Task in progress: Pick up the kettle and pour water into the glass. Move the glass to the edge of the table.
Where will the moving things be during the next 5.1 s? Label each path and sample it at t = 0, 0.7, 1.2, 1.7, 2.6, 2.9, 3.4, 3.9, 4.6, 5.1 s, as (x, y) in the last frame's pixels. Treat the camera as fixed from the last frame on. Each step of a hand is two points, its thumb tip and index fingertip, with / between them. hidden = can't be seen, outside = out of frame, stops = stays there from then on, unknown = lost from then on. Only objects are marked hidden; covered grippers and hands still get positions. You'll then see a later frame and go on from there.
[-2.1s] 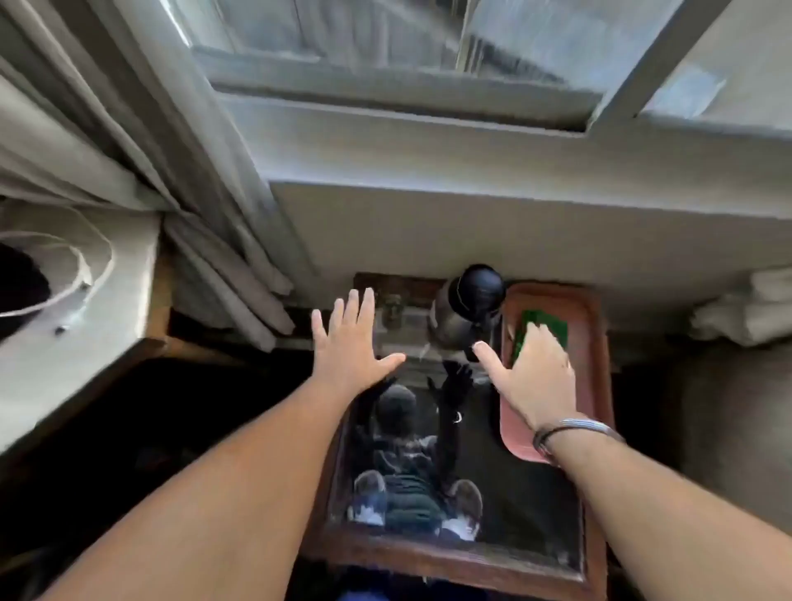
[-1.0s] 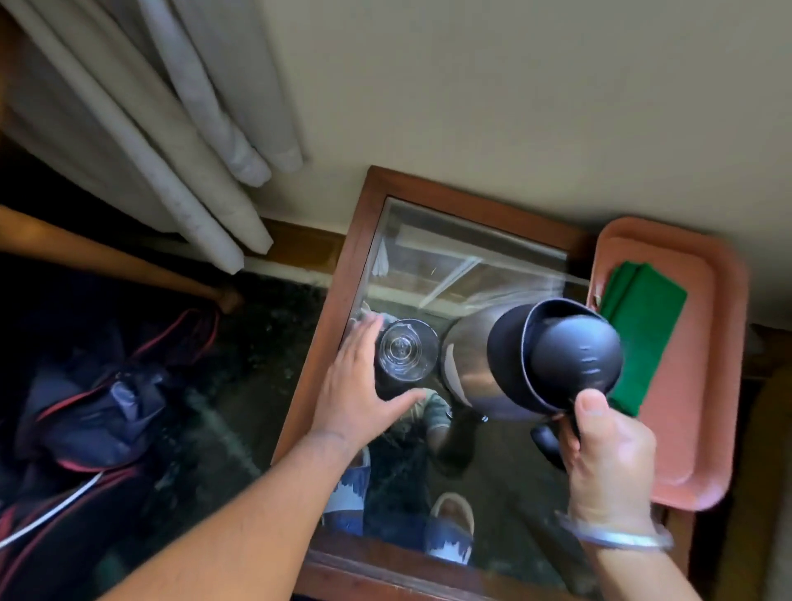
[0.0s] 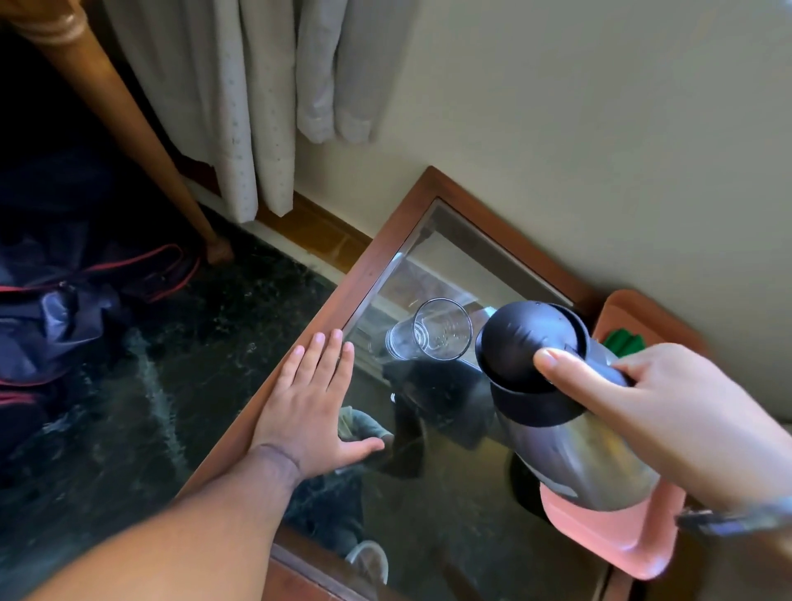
steel kettle with black lid: (559, 403) (551, 380) (559, 379) (569, 374) (574, 372) (576, 369) (540, 439) (595, 373) (615, 293) (616, 297)
clear drinking glass: (432, 331) (432, 331) (432, 331) (432, 331) (432, 331) (432, 331) (432, 331) (432, 331) (442, 316) (508, 221)
left hand: (382, 444)/(346, 346) (383, 444)/(346, 349) (384, 446)/(346, 348) (383, 446)/(345, 350) (384, 444)/(345, 348) (384, 445)/(345, 347) (383, 445)/(346, 348) (401, 422)/(349, 336) (470, 353)/(446, 288) (535, 259)/(510, 194)
right hand: (524, 353)/(633, 450) (487, 339)/(596, 403) (487, 346)/(606, 405) (499, 342)/(626, 398) (493, 339)/(620, 389) (510, 344)/(636, 393) (578, 381)/(642, 489) (700, 380)/(636, 464) (697, 284)/(619, 347) (598, 422)/(618, 415)

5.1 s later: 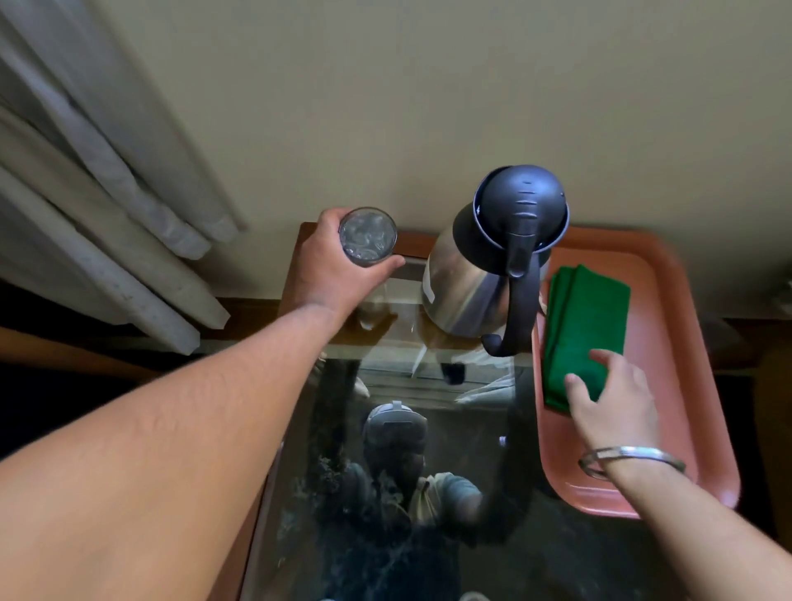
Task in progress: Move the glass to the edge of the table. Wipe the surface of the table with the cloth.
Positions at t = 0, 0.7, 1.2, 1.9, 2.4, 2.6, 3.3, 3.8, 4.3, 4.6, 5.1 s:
folded green cloth: (585, 332) (536, 482) (447, 458) (363, 361) (377, 445) (454, 469) (388, 399) (419, 477) (499, 477) (394, 346) (463, 560)
left hand: (407, 260)/(354, 215) (352, 516)/(288, 424) (352, 553)/(294, 453) (350, 556)/(284, 459) (347, 553)/(285, 457) (350, 552)/(285, 459) (354, 481)/(309, 379) (354, 479)/(308, 378) stops
right hand: (572, 375)/(593, 356) (556, 498)/(513, 440) (420, 516)/(446, 461) (357, 417)/(357, 360) (389, 522)/(378, 455) (460, 550)/(452, 481) (383, 460)/(381, 398) (421, 574)/(411, 494) (475, 535)/(487, 467) (395, 394)/(385, 343) (490, 591)/(522, 561)

